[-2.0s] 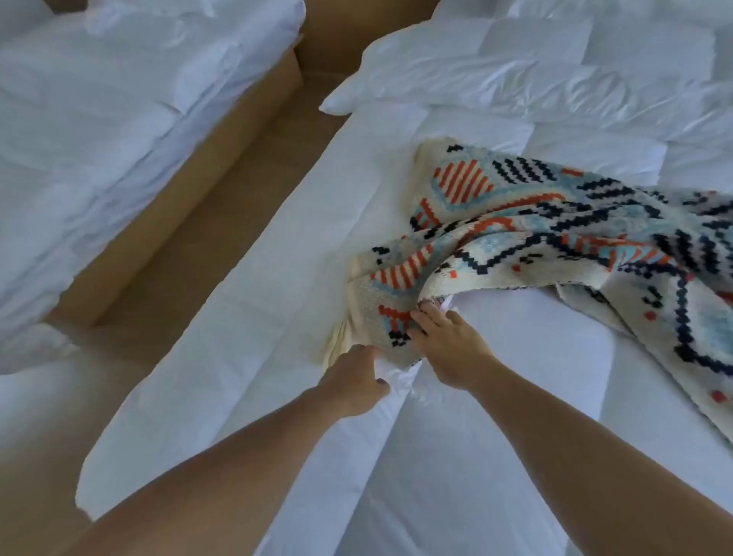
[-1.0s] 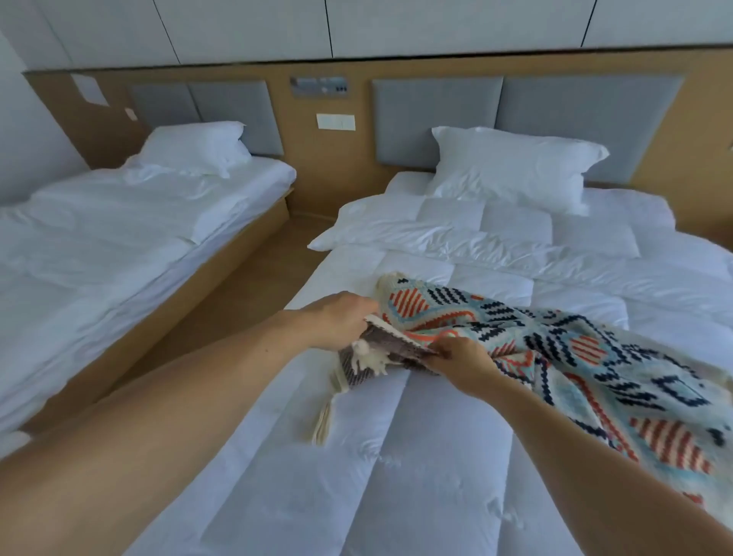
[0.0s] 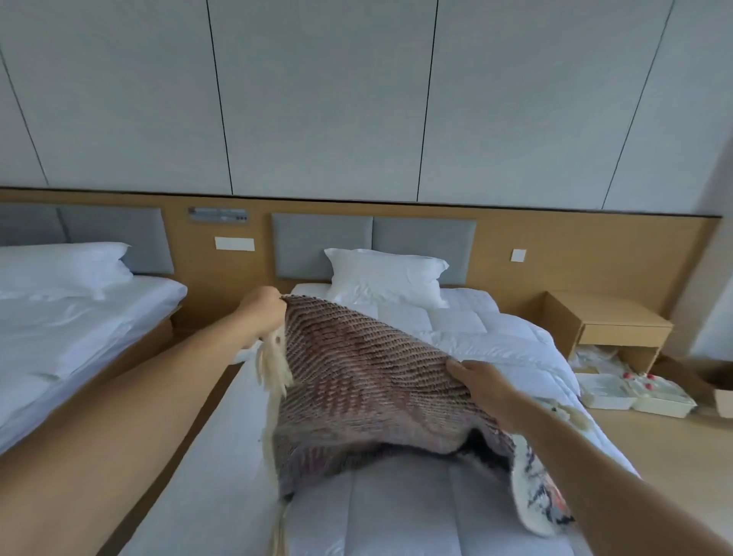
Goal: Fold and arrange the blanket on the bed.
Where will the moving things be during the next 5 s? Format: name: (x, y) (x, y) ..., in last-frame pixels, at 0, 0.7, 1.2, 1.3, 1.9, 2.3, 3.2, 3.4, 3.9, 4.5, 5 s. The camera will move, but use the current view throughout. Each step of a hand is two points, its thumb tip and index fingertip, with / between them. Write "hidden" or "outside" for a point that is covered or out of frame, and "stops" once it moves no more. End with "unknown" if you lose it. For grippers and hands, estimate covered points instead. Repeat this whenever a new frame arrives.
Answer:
patterned knit blanket with tassels: (384, 401) (378, 451) (426, 488) (444, 486) (468, 447) (491, 408) (496, 513) (495, 502) (489, 464) (499, 511) (492, 509)
left hand: (272, 301)/(280, 313) (271, 329)/(264, 334) (411, 383)/(419, 347) (424, 380)/(426, 373) (418, 244)/(415, 264) (343, 237)/(340, 258) (487, 400)/(489, 403) (480, 358)/(470, 367) (382, 281)/(380, 302) (466, 385)/(464, 359) (359, 316)/(365, 321)
right hand: (442, 364)/(449, 392) (455, 329)/(462, 348) (401, 364)/(407, 370) (416, 360)/(419, 364) (529, 392)/(543, 405) (574, 330)/(548, 350) (481, 388)/(480, 390) (498, 401)/(502, 404) (582, 398)/(555, 408) (528, 369)/(515, 381) (635, 341)/(626, 345)

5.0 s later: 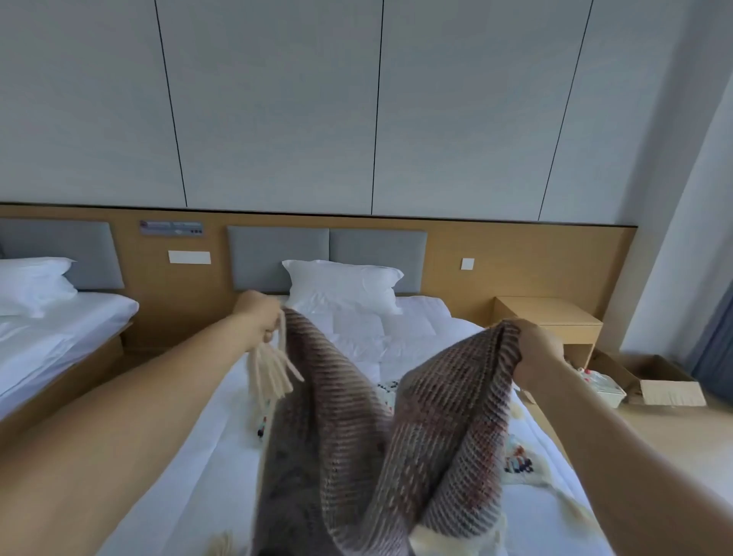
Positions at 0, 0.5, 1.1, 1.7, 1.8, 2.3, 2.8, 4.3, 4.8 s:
patterned knit blanket with tassels: (384, 470) (395, 490) (401, 458) (398, 443) (396, 449) (404, 473) (383, 473) (331, 410) (328, 391)
left hand: (277, 311)/(280, 314) (366, 386)/(357, 395) (396, 323)/(391, 334) (343, 316)/(339, 324) (367, 335)/(364, 334) (421, 351)/(425, 351) (373, 339)/(391, 341) (340, 287)/(356, 282) (314, 225)/(318, 233)
right hand: (502, 320)/(497, 325) (409, 365)/(414, 381) (413, 357)/(413, 354) (473, 358)/(457, 369) (465, 355)/(450, 364) (433, 351)/(451, 325) (400, 355)/(407, 354) (340, 334)/(333, 326) (336, 304)/(346, 294)

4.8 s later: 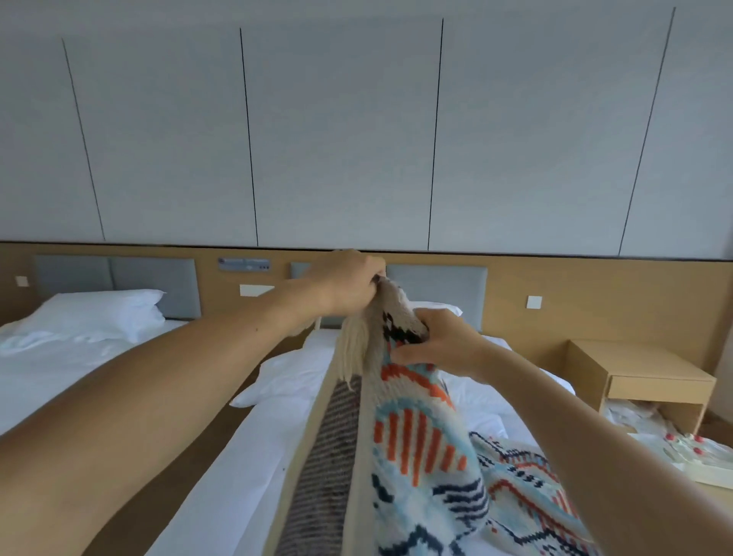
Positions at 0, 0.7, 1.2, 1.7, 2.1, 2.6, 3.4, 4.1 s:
patterned knit blanket with tassels: (384, 453) (400, 471) (397, 461) (391, 457) (398, 447) (432, 449) (439, 452) (430, 490)
left hand: (373, 276)/(376, 283) (387, 262)/(396, 267) (351, 252)/(371, 251) (353, 249)/(373, 244) (309, 247)/(330, 242) (282, 305)/(288, 313) (353, 312)/(331, 326) (452, 368)/(460, 333)
right hand: (393, 358)/(403, 346) (391, 397)/(404, 395) (444, 418)/(446, 425) (429, 447)/(418, 470) (470, 404)/(493, 421) (489, 303)/(498, 304) (535, 323)/(538, 338) (431, 344)/(443, 364)

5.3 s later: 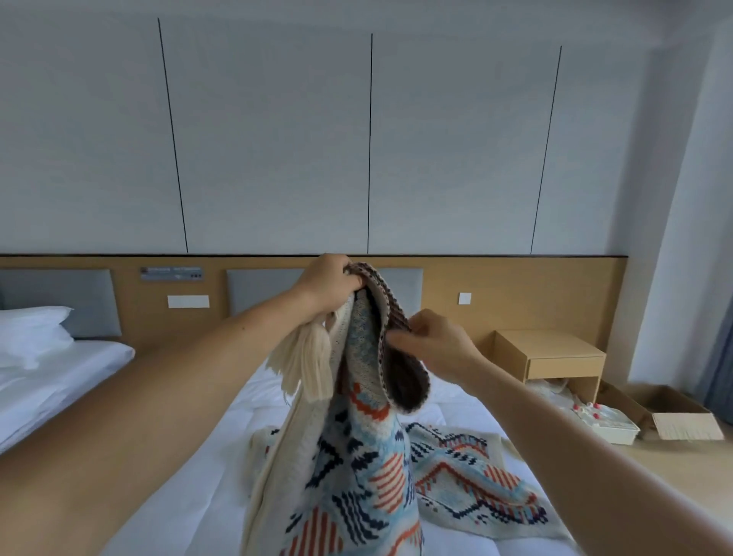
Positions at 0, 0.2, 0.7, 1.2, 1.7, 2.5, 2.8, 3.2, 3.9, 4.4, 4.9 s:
patterned knit blanket with tassels: (349, 447) (341, 446) (343, 454) (361, 439) (405, 493) (375, 477) (365, 476) (374, 468) (390, 500) (392, 517) (386, 531)
left hand: (362, 277)/(356, 281) (332, 276)/(325, 283) (294, 307)/(291, 313) (321, 295)/(302, 303) (317, 406)/(303, 399) (247, 332)/(232, 354) (242, 319)/(233, 336) (248, 319)/(231, 336) (380, 385)/(365, 396) (399, 388)/(388, 411) (373, 394)/(369, 413)
right hand: (389, 334)/(402, 338) (432, 350)/(429, 353) (446, 334)/(424, 353) (428, 305)/(438, 318) (476, 372)/(489, 379) (519, 369)/(498, 364) (499, 378)/(527, 397) (509, 366)/(526, 369) (417, 390)/(438, 404) (395, 399)/(415, 408) (390, 401)/(373, 419)

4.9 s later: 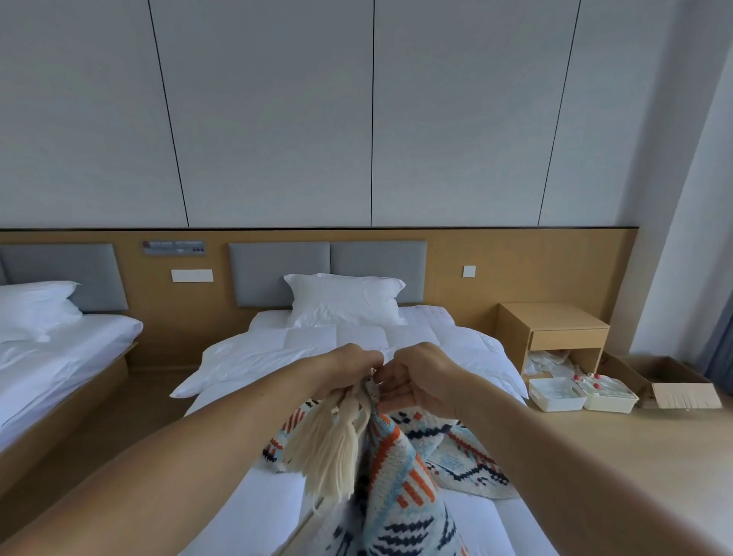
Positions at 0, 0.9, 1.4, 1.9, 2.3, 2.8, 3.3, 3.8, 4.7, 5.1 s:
patterned knit blanket with tassels: (389, 493) (362, 443) (354, 386) (365, 391) (371, 404) (531, 429) outside (516, 534) outside outside
left hand: (376, 363)/(372, 381) (342, 316)/(340, 315) (290, 252)/(308, 262) (280, 255)/(284, 266) (316, 267)/(303, 276) (491, 274)/(487, 280) (640, 231)/(641, 231) (428, 392)/(434, 394) outside outside
right hand: (394, 369)/(377, 387) (412, 384)/(407, 370) (435, 317)/(447, 319) (424, 273)/(457, 276) (460, 292)/(497, 295) (674, 332)/(694, 333) outside (535, 538)/(550, 523) outside outside

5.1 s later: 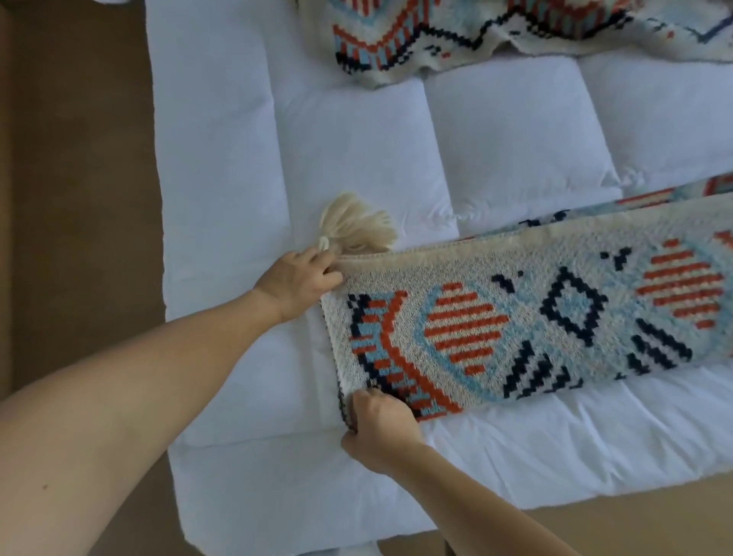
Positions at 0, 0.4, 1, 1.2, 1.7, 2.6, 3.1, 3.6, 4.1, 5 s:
patterned knit blanket with tassels: (567, 315) (571, 310) (577, 303) (578, 304) (560, 298) (598, 299) (641, 301) (676, 297) (685, 296) (705, 286)
left hand: (302, 284)/(318, 282) (331, 285)/(334, 290) (473, 247)/(462, 239) (466, 253)/(455, 259) (452, 251)/(434, 244) (658, 204)/(629, 202) (668, 196)/(644, 197) outside/(724, 179) outside outside
right hand: (353, 431)/(355, 419) (428, 348)/(433, 363) (596, 238)/(582, 209) (602, 236)/(591, 215) (579, 217)/(575, 203) outside outside outside outside outside

